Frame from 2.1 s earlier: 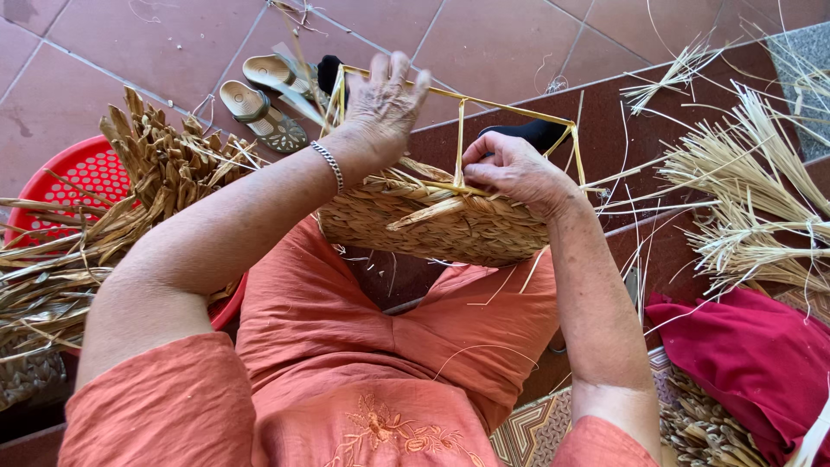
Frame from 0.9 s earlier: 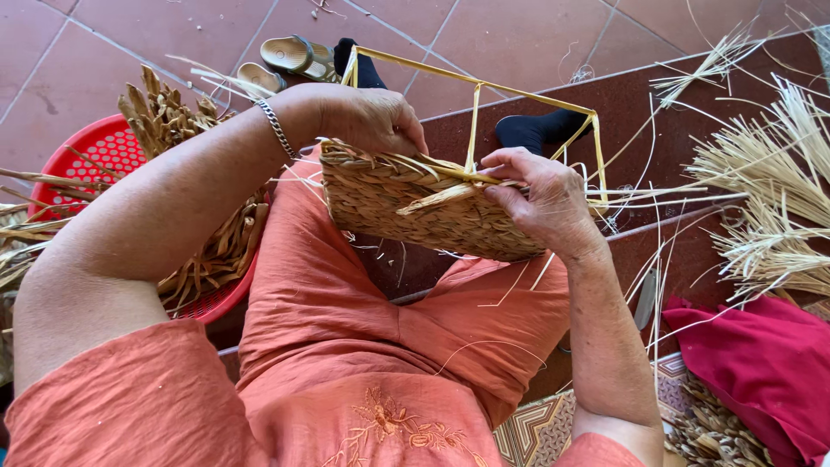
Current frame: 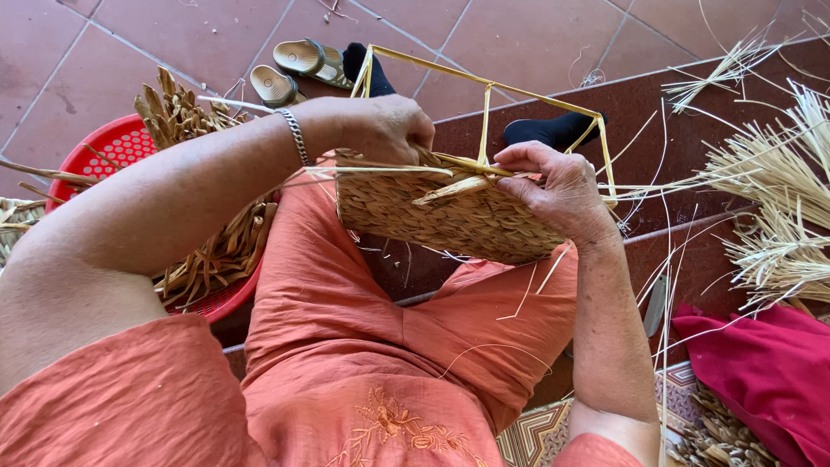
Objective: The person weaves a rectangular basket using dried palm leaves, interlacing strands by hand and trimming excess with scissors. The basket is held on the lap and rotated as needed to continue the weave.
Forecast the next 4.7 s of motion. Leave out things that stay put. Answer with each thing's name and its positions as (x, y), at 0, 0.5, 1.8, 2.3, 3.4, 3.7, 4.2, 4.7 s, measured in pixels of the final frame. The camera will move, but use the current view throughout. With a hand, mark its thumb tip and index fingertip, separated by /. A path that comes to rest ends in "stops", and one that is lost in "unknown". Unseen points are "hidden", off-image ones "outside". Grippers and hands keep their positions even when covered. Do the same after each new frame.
woven rectangular basket with yellow frame: (469, 182) (469, 187) (472, 170) (470, 173) (477, 172) (476, 173) (471, 162) (485, 157)
left hand: (412, 163)/(413, 162) (457, 156)/(448, 157) (222, 113)/(216, 126) (370, 138)/(391, 102) (451, 159)/(461, 130) (432, 148)/(438, 133) (347, 144)/(342, 134) (208, 180)/(206, 176)
right hand: (497, 183)/(499, 157) (489, 184)/(486, 165) (512, 144)/(508, 127) (482, 157)/(484, 130) (484, 147)/(472, 136) (481, 129)/(485, 131) (492, 118)/(522, 95) (531, 118)/(538, 119)

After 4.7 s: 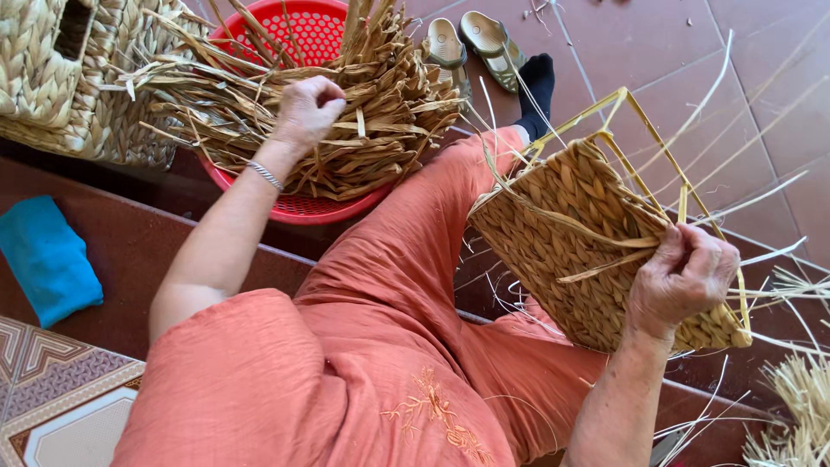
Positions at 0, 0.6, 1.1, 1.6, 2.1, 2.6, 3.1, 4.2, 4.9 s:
left hand: (347, 94)/(348, 89) (405, 90)/(401, 85) (615, 229)/(623, 214) (616, 228)/(624, 219) (537, 238)/(551, 226) (603, 173)/(606, 168) (577, 196)/(607, 186) (543, 156)/(553, 145) (498, 236)/(496, 203)
right hand: (673, 233)/(678, 238) (666, 230)/(671, 229) (639, 232)/(654, 241) (630, 229)/(639, 236) (631, 223)/(635, 210) (610, 231)/(624, 219) (619, 226)/(628, 221) (614, 210)/(615, 212) (614, 217)/(625, 198)

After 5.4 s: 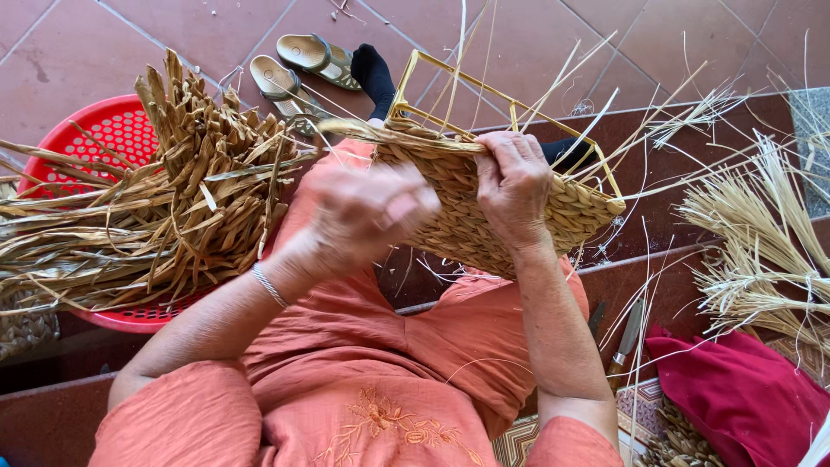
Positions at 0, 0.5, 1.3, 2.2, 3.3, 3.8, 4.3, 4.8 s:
left hand: (411, 203)/(415, 177) (471, 109)/(463, 107) (404, 135)/(395, 129) (392, 172)/(390, 153) (432, 125)/(432, 120) (367, 86)/(330, 20) (345, 101)/(329, 103) (204, 138)/(203, 140)
right hand: (480, 148)/(482, 138) (482, 147)/(484, 136) (460, 142)/(467, 144) (470, 129)/(471, 120) (467, 133)/(468, 128) (457, 131)/(455, 127) (460, 128)/(465, 132) (491, 118)/(495, 121)

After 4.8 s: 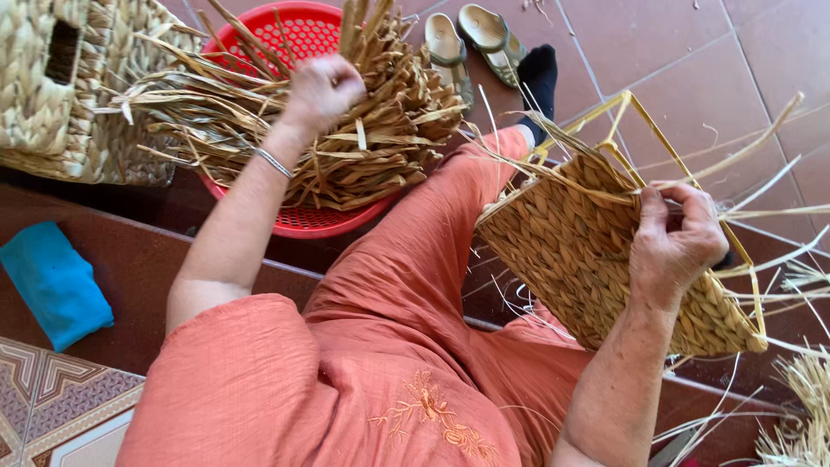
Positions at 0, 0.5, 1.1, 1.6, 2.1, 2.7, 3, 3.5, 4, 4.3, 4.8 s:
woven rectangular basket with yellow frame: (616, 244) (620, 252) (636, 262) (636, 262) (624, 257) (616, 251) stops
dried palm leaf strand: (370, 104) (411, 117) (406, 154) (418, 169) (456, 128) (615, 259) hidden hidden hidden hidden hidden
left hand: (365, 72)/(362, 74) (393, 119)/(389, 112) (497, 227)/(516, 210) (506, 217)/(507, 214) (556, 168)/(583, 158) (593, 200)/(602, 193) (591, 182)/(608, 180) (524, 176)/(533, 169) (568, 190)/(578, 182) (633, 166)/(653, 142) (651, 156)/(672, 133)
right hand: (649, 186)/(652, 191) (636, 182)/(649, 184) (495, 230)/(505, 212) (487, 224)/(490, 225) (618, 214)/(650, 203) (601, 221)/(610, 223) (623, 188)/(635, 195) (618, 184)/(621, 171) (611, 183)/(615, 178) (619, 190)/(625, 179) (623, 186)/(625, 178)

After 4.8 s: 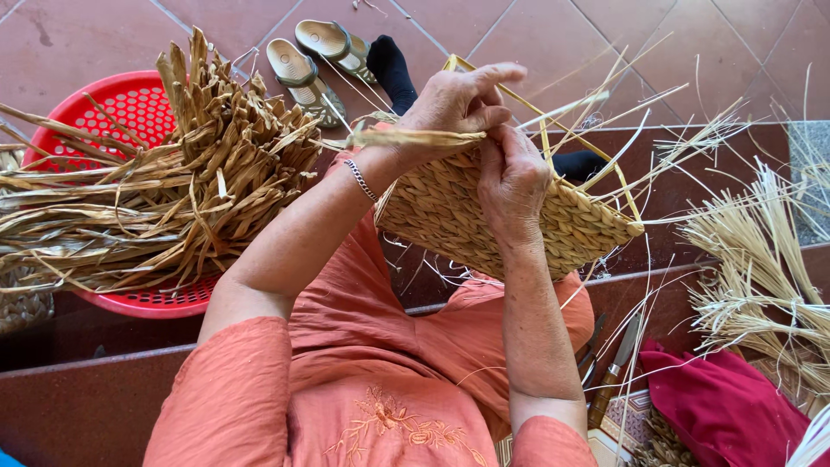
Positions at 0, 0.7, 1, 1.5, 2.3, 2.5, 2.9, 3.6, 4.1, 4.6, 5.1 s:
left hand: (498, 102)/(505, 76) (419, 123)/(421, 89) (405, 107)/(403, 101) (402, 153)/(399, 141) (420, 114)/(426, 96) (440, 146)/(454, 130) (438, 144)/(444, 125) (436, 117)/(443, 115) (441, 123)/(452, 128) (446, 123)/(451, 130) (403, 65)/(402, 70)
right hand: (488, 136)/(487, 129) (466, 132)/(470, 133) (473, 127)/(491, 121) (467, 132)/(461, 121) (450, 158)/(451, 152) (454, 166)/(453, 158) (454, 168)/(453, 159) (434, 167)/(447, 165) (436, 160)/(447, 130) (446, 149)/(454, 126) (458, 151)/(477, 131)

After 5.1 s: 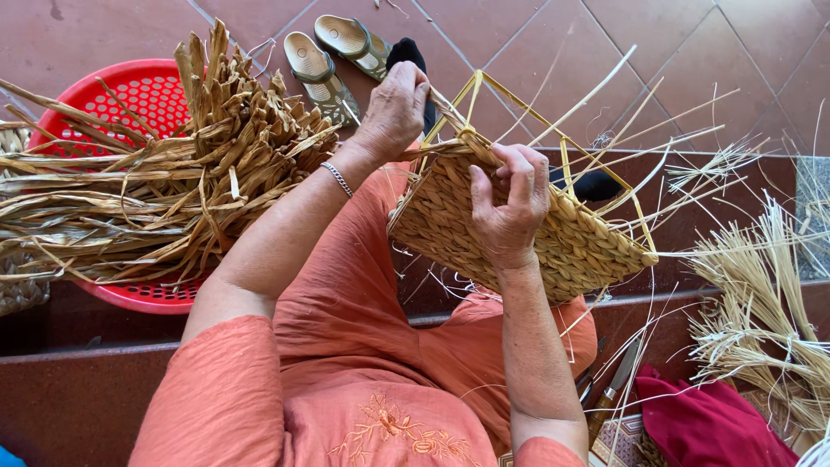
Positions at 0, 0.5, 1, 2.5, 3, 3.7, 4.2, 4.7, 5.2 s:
left hand: (425, 73)/(423, 78) (442, 120)/(443, 96) (442, 116)/(444, 111) (448, 170)/(443, 154) (450, 143)/(442, 129) (454, 129)/(450, 98) (454, 127)/(447, 122) (461, 115)/(468, 121) (459, 124)/(472, 130)
right hand: (476, 167)/(498, 150) (569, 203)/(577, 208) (483, 171)/(496, 149) (474, 163)/(481, 173) (483, 163)/(489, 173) (480, 170)/(484, 182) (455, 182)/(468, 190) (443, 163)/(460, 163) (490, 127)/(488, 130)

